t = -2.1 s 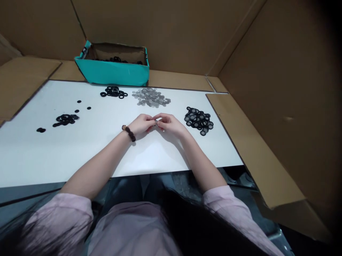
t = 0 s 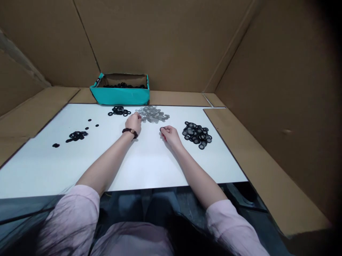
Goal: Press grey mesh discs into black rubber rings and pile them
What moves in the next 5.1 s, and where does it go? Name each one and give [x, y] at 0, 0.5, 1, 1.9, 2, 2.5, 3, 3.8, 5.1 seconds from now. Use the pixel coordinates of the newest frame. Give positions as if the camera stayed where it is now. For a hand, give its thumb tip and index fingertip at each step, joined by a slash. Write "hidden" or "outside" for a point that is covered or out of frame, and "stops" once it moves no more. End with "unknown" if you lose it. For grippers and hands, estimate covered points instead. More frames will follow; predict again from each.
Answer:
black rubber ring: [162, 129] [156, 133] [157, 135] [158, 134] [156, 137] [157, 140] [157, 138] stops
grey mesh disc: [140, 116] [152, 132] [156, 135] [157, 135] [156, 138] stops
left hand: [140, 120]/[142, 119] [153, 134]/[153, 133] [155, 135]/[154, 137] [156, 136]/[155, 139] [156, 138]/[154, 141] [155, 138]/[154, 142] [156, 137]/[152, 141] [156, 137]/[150, 140] [154, 139]/[152, 142]
right hand: [159, 128]/[162, 131] [153, 135]/[156, 137] [158, 135]/[159, 137] [160, 133]/[160, 137] [158, 136]/[158, 140] [154, 137]/[158, 140] [153, 134]/[159, 141] [154, 134]/[158, 141] [156, 134]/[160, 142]

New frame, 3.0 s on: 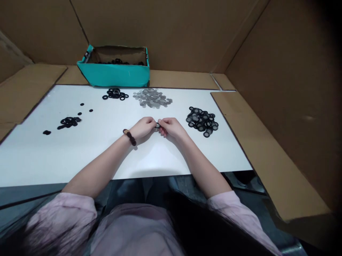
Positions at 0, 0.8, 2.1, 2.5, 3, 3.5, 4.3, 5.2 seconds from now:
black rubber ring: [158, 125] [155, 124] [157, 124] [156, 118] [155, 117] [154, 117] [156, 124] [159, 127]
grey mesh disc: [158, 125] [155, 124] [157, 125] [156, 119] [155, 118] [154, 117] hidden hidden
left hand: [156, 124]/[152, 128] [156, 124]/[150, 127] [155, 126]/[152, 129] [156, 119]/[154, 123] [156, 119]/[154, 121] [156, 117]/[155, 120] [158, 126]/[156, 128] [160, 129]/[156, 131]
right hand: [153, 120]/[159, 128] [155, 120]/[159, 128] [157, 121]/[161, 129] [157, 121]/[160, 118] [157, 117]/[155, 115] [156, 116]/[157, 115] [156, 123]/[156, 119] [158, 127]/[156, 127]

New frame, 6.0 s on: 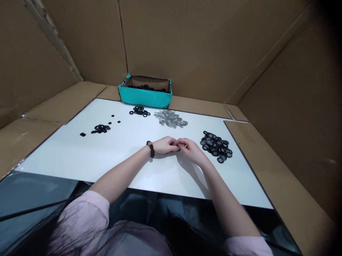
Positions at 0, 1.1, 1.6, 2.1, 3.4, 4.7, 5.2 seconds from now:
black rubber ring: hidden [174, 132] [179, 135] [179, 134] [179, 135] [176, 135] [175, 139]
grey mesh disc: hidden hidden hidden hidden [167, 120] [175, 133] [174, 139]
left hand: [179, 151]/[176, 152] [173, 134]/[175, 131] [161, 120]/[159, 122] [160, 121]/[161, 121] [165, 122]/[167, 121] [174, 135]/[175, 134] [175, 139]/[173, 140]
right hand: [180, 146]/[174, 148] [175, 130]/[176, 136] [176, 132]/[179, 137] [178, 133]/[179, 136] [178, 135]/[179, 134] [176, 136]/[177, 137] [176, 141]/[176, 144]

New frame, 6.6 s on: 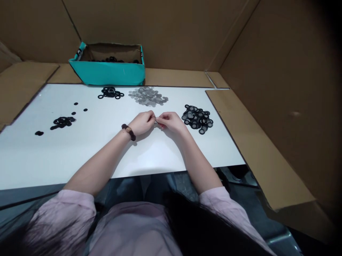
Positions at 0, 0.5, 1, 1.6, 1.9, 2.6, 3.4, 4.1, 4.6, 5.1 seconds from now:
black rubber ring: [156, 120] [156, 119] [155, 122] [154, 120] [154, 123] [155, 123] [156, 116] stops
grey mesh disc: [156, 120] [156, 119] [155, 122] [154, 120] [154, 123] [155, 123] [156, 117] stops
left hand: [154, 118]/[155, 122] [154, 116]/[153, 120] [156, 121]/[150, 125] [154, 122]/[148, 125] [155, 124]/[149, 127] [155, 124]/[151, 126] [155, 118]/[152, 120] [154, 115]/[151, 117] [154, 116]/[151, 117] [156, 120]/[152, 122]
right hand: [153, 119]/[158, 122] [153, 114]/[160, 122] [152, 118]/[162, 125] [154, 119]/[159, 123] [153, 122]/[156, 124] [153, 119]/[161, 125] [152, 114]/[157, 117] [152, 115]/[154, 112] stops

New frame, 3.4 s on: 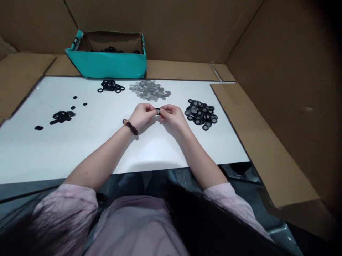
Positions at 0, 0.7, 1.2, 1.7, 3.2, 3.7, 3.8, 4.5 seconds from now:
black rubber ring: [158, 111] [156, 108] [154, 110] [156, 110] [155, 110] [157, 115] [158, 118] [178, 114]
grey mesh disc: [158, 112] [155, 108] [154, 110] [156, 110] [155, 110] [164, 112] [166, 112] [178, 114]
left hand: [157, 113]/[154, 115] [156, 110]/[153, 112] [156, 111]/[153, 112] [158, 115]/[154, 117] [155, 114]/[153, 117] [157, 118]/[154, 120] [159, 120]/[155, 122] [117, 91]/[118, 92]
right hand: [154, 109]/[159, 112] [154, 110]/[156, 107] [154, 111]/[157, 107] [157, 112]/[157, 110] [156, 114]/[155, 110] [159, 116]/[155, 114] [158, 116]/[155, 115] [180, 112]/[181, 112]

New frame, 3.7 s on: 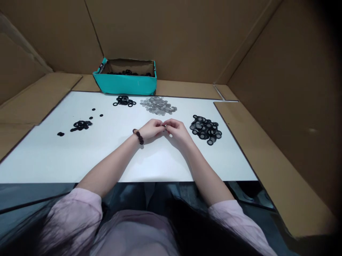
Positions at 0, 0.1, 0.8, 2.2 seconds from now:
black rubber ring: [165, 127] [165, 130] [184, 128] hidden
grey mesh disc: [171, 125] [173, 125] [184, 128] hidden
left hand: [164, 131]/[162, 132] [166, 133]/[162, 134] [130, 105]/[131, 105] [158, 127]/[159, 122]
right hand: [166, 129]/[163, 127] [166, 129]/[163, 128] [187, 126]/[187, 126] [160, 123]/[164, 128]

